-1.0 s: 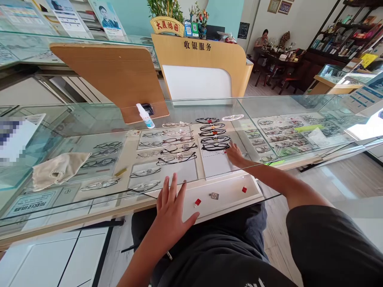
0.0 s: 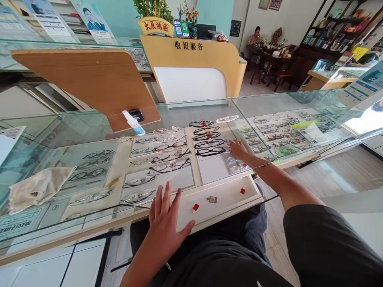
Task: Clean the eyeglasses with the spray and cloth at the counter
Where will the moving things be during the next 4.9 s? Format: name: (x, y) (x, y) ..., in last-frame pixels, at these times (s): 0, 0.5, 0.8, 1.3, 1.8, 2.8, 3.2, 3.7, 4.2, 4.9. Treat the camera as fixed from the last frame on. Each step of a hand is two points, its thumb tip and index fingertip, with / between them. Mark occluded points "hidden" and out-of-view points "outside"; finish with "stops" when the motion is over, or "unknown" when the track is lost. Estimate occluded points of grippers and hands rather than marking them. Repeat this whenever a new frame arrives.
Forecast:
clear whitish eyeglasses: (227, 119) (227, 119) (227, 119) (227, 119) (227, 119) (226, 119) (229, 116) (219, 202) (224, 167) (228, 140)
left hand: (188, 216)/(182, 189) (189, 216)/(181, 190) (189, 217)/(181, 191) (190, 217)/(182, 190) (190, 217)/(181, 191) (189, 216)/(181, 189) (189, 221)/(181, 190) (189, 224)/(171, 193) (184, 219)/(154, 199) (180, 214)/(148, 199)
right hand: (228, 151)/(228, 146) (228, 151)/(227, 145) (231, 150)/(230, 146) (234, 157)/(233, 153) (235, 158)/(235, 153) (231, 125)/(227, 122) (238, 122)/(229, 117) (228, 211)/(222, 205) (206, 161)/(206, 151) (224, 141)/(223, 140)

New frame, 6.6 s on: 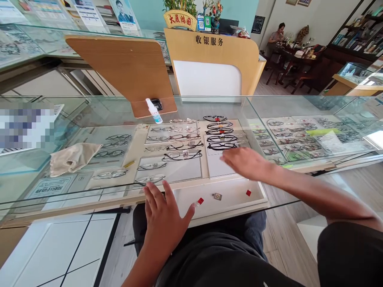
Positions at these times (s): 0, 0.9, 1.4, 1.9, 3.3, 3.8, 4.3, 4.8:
two black thick-framed eyeglasses: (222, 143) (215, 167) (220, 178) (220, 170) stops
black eyeglasses: (220, 132) (220, 132) (220, 132) (220, 132) (220, 132) (217, 132) (214, 135) (210, 198)
right hand: (220, 164)/(225, 165) (226, 168)/(219, 171) (229, 179)/(227, 182) (227, 173)/(224, 174) (212, 161)/(232, 160) (220, 131)/(229, 138) (218, 134)/(219, 135) (220, 192)/(220, 191)

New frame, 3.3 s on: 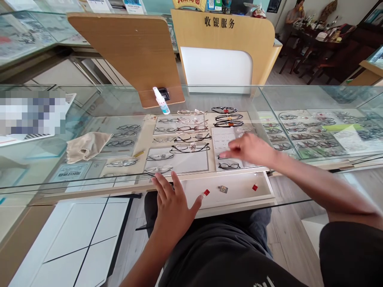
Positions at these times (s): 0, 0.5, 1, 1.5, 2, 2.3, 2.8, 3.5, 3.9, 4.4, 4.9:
black eyeglasses: (229, 124) (226, 124) (223, 127) (218, 191) (224, 145) stops
black eyeglasses with orange tag: (229, 118) (229, 118) (229, 118) (229, 118) (229, 118) (229, 118) (229, 118) (229, 118) (226, 117) (219, 125) (218, 180)
right hand: (221, 155)/(242, 155) (229, 123)/(238, 131) (228, 127)/(227, 128) (227, 185)/(227, 185) (227, 153)/(229, 147) (227, 151)/(229, 146) (225, 151)/(227, 146) (214, 185)/(216, 187) (232, 118)/(231, 114) (225, 126)/(224, 126) (223, 177)/(223, 176)

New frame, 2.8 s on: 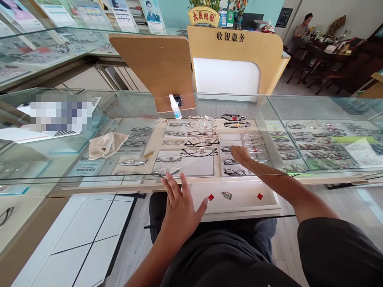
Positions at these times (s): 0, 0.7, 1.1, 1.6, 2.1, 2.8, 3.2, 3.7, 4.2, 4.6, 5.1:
black eyeglasses with orange tag: (237, 124) (237, 124) (235, 124) (228, 131) (224, 185) (229, 141) stops
right hand: (231, 157)/(233, 152) (221, 189)/(223, 191) (240, 125)/(239, 121) (234, 133)/(233, 133) (229, 182)/(229, 182) (229, 148)/(232, 144) (230, 150)/(232, 146) (219, 157)/(221, 152) (229, 148)/(230, 143) (223, 150)/(223, 149) (228, 175)/(235, 179)

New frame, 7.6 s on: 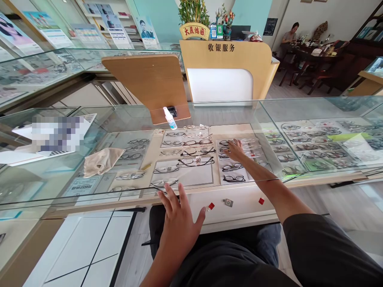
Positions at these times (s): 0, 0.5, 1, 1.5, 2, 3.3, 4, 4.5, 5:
two thin dark-framed eyeglasses: (197, 158) (197, 158) (197, 158) (199, 159) (205, 158) hidden (202, 177) (201, 172) (202, 171)
left hand: (200, 205)/(179, 184) (200, 205)/(179, 184) (200, 206)/(181, 186) (197, 167)/(198, 166) (199, 160)/(197, 165) unknown
right hand: (224, 150)/(227, 143) (222, 149)/(225, 144) (200, 192)/(204, 190) (228, 205)/(232, 211) (283, 183)/(282, 186) (273, 183)/(270, 173) stops

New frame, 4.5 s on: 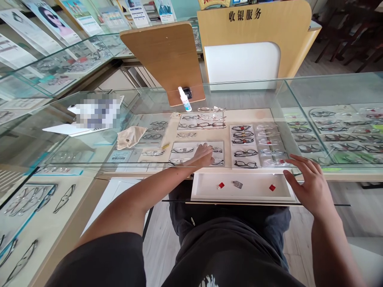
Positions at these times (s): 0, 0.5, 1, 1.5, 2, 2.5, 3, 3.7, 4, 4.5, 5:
two thin dark-framed eyeglasses: (212, 155) (213, 154) (210, 155) (210, 155) (210, 155) (210, 155) (210, 155) (210, 155) (210, 155) (208, 155) (199, 154)
thin reddish-brown eyeglasses: (211, 125) (211, 125) (211, 125) (205, 126) (204, 190) (206, 141) (206, 133) (199, 134) stops
left hand: (212, 157)/(210, 156) (213, 160)/(213, 157) (203, 190)/(201, 193) (193, 194)/(191, 197) (192, 188)/(192, 193) (193, 184)/(185, 163) (196, 187)/(185, 162) stops
right hand: (286, 171)/(285, 161) (286, 172)/(285, 161) (243, 150)/(239, 142) (209, 136)/(213, 133) (216, 204)/(217, 195) (205, 154)/(210, 141) (203, 141)/(210, 135) (202, 172)/(202, 173) (213, 163)/(213, 163) (209, 163)/(208, 162) (210, 153)/(214, 159)

